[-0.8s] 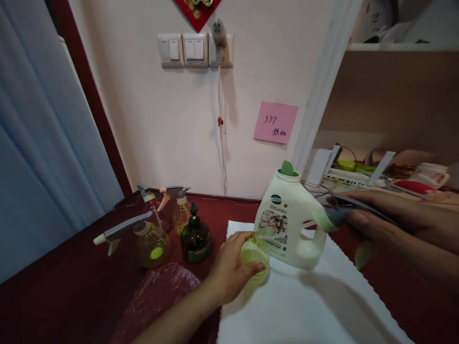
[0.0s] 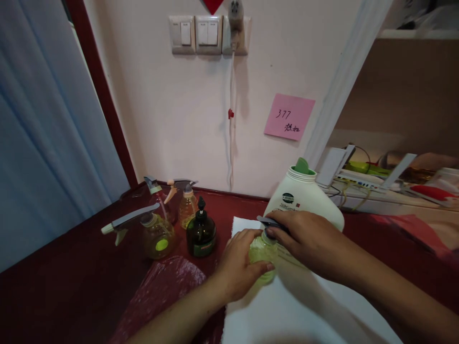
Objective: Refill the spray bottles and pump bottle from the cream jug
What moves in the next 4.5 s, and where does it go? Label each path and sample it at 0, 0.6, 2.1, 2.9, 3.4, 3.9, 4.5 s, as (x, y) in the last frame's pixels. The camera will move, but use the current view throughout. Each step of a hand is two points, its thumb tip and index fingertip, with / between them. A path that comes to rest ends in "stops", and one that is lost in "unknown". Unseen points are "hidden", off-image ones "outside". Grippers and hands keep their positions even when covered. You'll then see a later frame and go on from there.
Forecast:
grey and mint trigger spray head: (273, 226) (263, 223) (254, 226) (251, 225) (248, 225) (247, 225) (424, 216)
left hand: (274, 267)/(266, 235) (282, 241)/(272, 235) (285, 238)/(265, 226) (279, 234)/(270, 228) (284, 236)/(267, 223) (283, 237)/(275, 225) unknown
right hand: (270, 227)/(267, 231) (269, 226)/(270, 232) (271, 230)/(264, 226) (271, 233)/(264, 226) (271, 229)/(263, 225) (271, 232)/(265, 225) (316, 209)/(297, 204)

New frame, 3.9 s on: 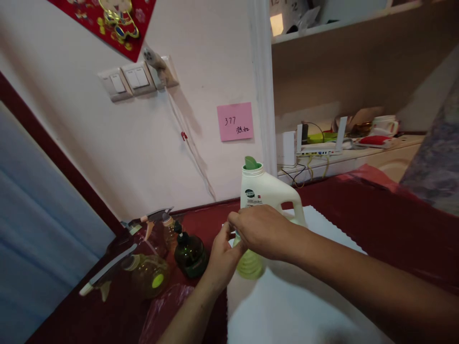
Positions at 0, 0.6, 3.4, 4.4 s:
yellow-green ribbed spray bottle: (250, 261) hidden (349, 193) (349, 193)
grey and mint trigger spray head: (235, 230) (359, 168) stops
right hand: (241, 233)/(236, 228) (256, 203)/(249, 202) (348, 203)/(358, 191) (292, 305)/(276, 283)

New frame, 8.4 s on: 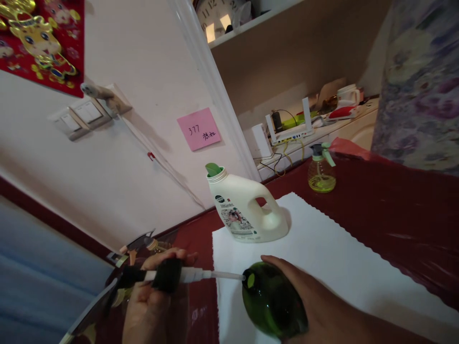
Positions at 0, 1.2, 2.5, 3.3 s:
dark green round bottle: (273, 300) (273, 282) (273, 278) (243, 265)
black pump head with white tube: (167, 275) (195, 293) (194, 307) (194, 307)
left hand: (164, 254)/(169, 256) (197, 300)/(196, 298) (290, 311)/(262, 248) (259, 286)/(234, 243)
right hand: outside/(261, 257) (282, 312)/(269, 250) (271, 205)/(274, 190) (249, 187)/(260, 188)

